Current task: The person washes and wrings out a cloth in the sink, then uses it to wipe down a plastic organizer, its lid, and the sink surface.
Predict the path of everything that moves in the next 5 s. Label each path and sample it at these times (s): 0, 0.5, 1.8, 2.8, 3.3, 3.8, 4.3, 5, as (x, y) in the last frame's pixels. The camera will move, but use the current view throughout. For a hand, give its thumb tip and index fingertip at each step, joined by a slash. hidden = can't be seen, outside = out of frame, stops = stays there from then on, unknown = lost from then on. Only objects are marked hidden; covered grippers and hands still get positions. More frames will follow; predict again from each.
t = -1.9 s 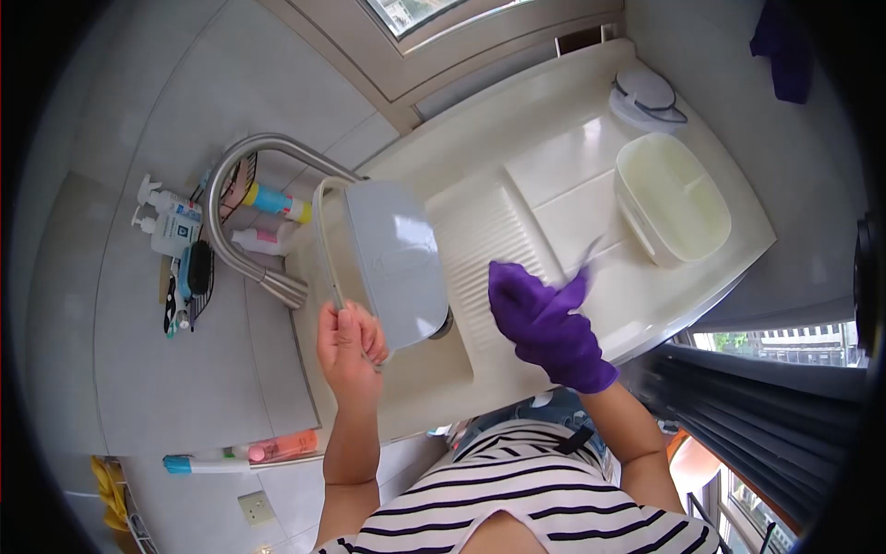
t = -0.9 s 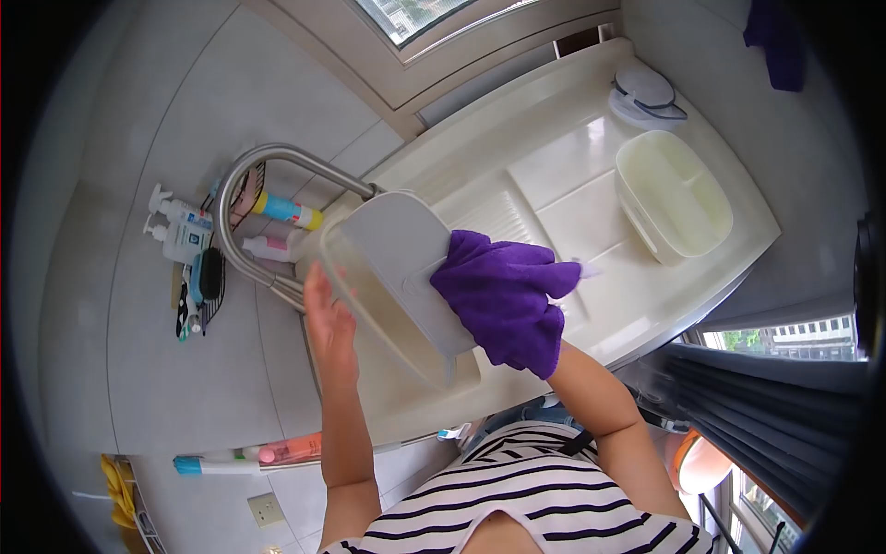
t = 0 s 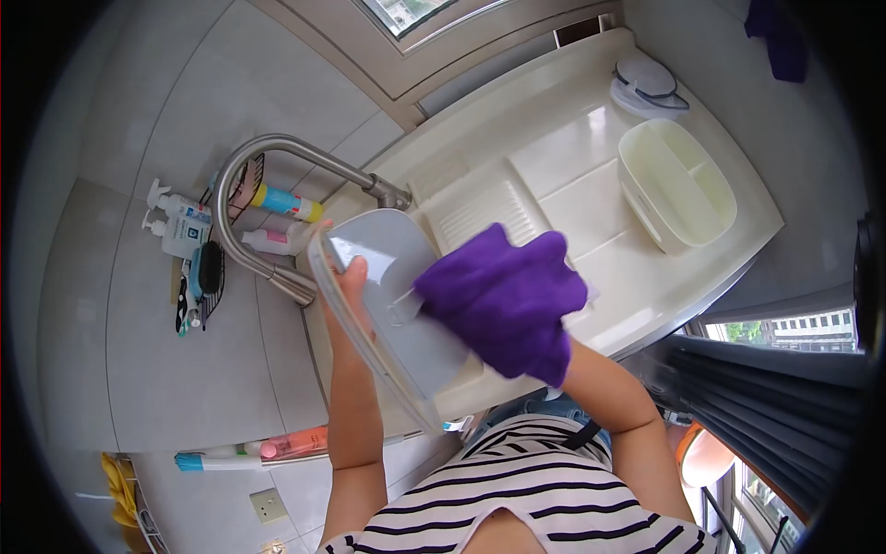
gray plastic organizer lid: (386, 307) (393, 327) (345, 267) (370, 338) (417, 375) (457, 325) (429, 313) (417, 321)
purple cloth: (505, 301) (502, 318) (506, 349) (513, 323) (520, 323) (554, 266) (504, 255) (563, 248)
left hand: (355, 264)/(322, 222) (374, 268)/(361, 229) (293, 255)/(244, 220) (341, 397)/(274, 293) (405, 446)/(341, 340) (425, 417)/(373, 436) (383, 257)/(386, 240) (301, 320)/(321, 332)
right hand: (441, 308)/(430, 293) (484, 329)/(467, 324) (451, 342)/(452, 335) (461, 339)/(446, 338) (481, 295)/(463, 305) (484, 271)/(463, 244) (481, 265)/(468, 261) (526, 238)/(525, 236)

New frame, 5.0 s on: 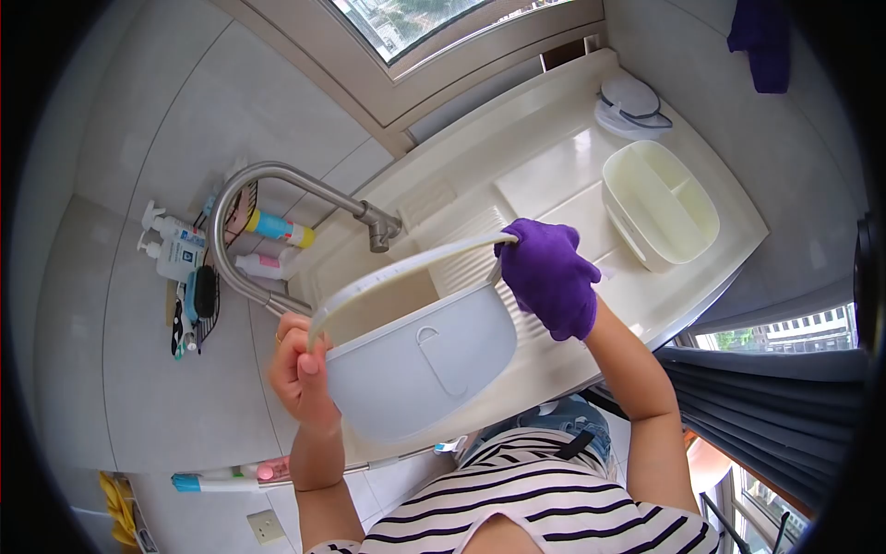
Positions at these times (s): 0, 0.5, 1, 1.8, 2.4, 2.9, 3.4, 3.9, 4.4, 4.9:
gray plastic organizer lid: (413, 349) (419, 285) (417, 263) (434, 209) (377, 281) (436, 321) (517, 280) (391, 304) (331, 382) (306, 370)
purple cloth: (550, 274) (531, 315) (450, 344) (485, 334) (555, 300) (588, 324) (543, 328) (542, 288) (424, 364) (514, 307)
left hand: (305, 350)/(322, 360) (332, 330)/(363, 320) (340, 319)/(349, 314) (376, 279)/(370, 259) (313, 323)/(317, 315) (394, 347)/(403, 352) (449, 304)/(464, 306) (365, 333)/(380, 332) (349, 398)/(356, 400) (359, 380)/(367, 391)
right hand: (514, 266)/(513, 264) (494, 293)/(484, 278) (416, 356)/(406, 345) (449, 303)/(454, 304) (511, 296)/(518, 254) (549, 330)/(578, 285) (494, 278)/(493, 246) (531, 273)/(537, 267) (412, 393)/(413, 380) (492, 311)/(498, 294)

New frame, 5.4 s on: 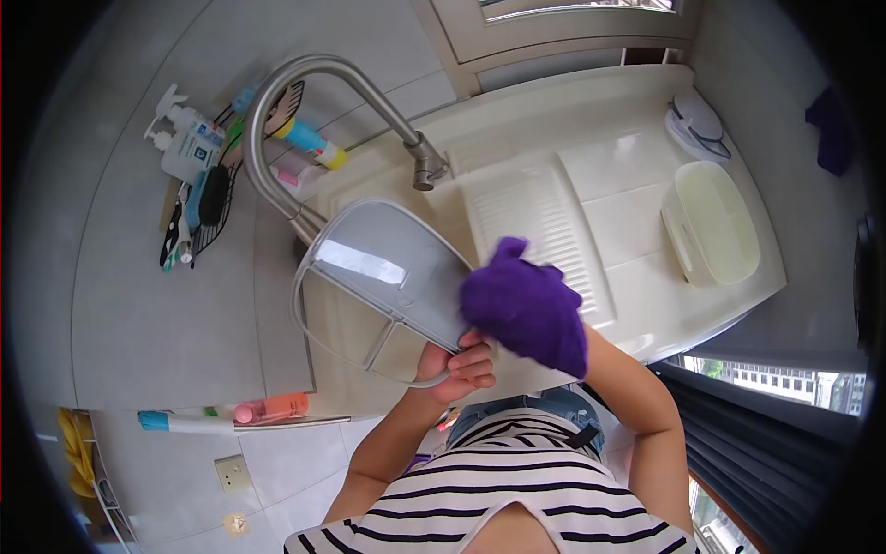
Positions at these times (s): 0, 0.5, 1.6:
gray plastic organizer lid: (385, 287) (476, 307) (711, 157)
purple cloth: (526, 309) (556, 352) (763, 334)
left hand: (454, 323)/(463, 346) (431, 284)/(451, 306) (692, 196)/(696, 203)
right hand: (485, 319)/(478, 305) (516, 357)/(508, 356) (755, 313)/(760, 311)

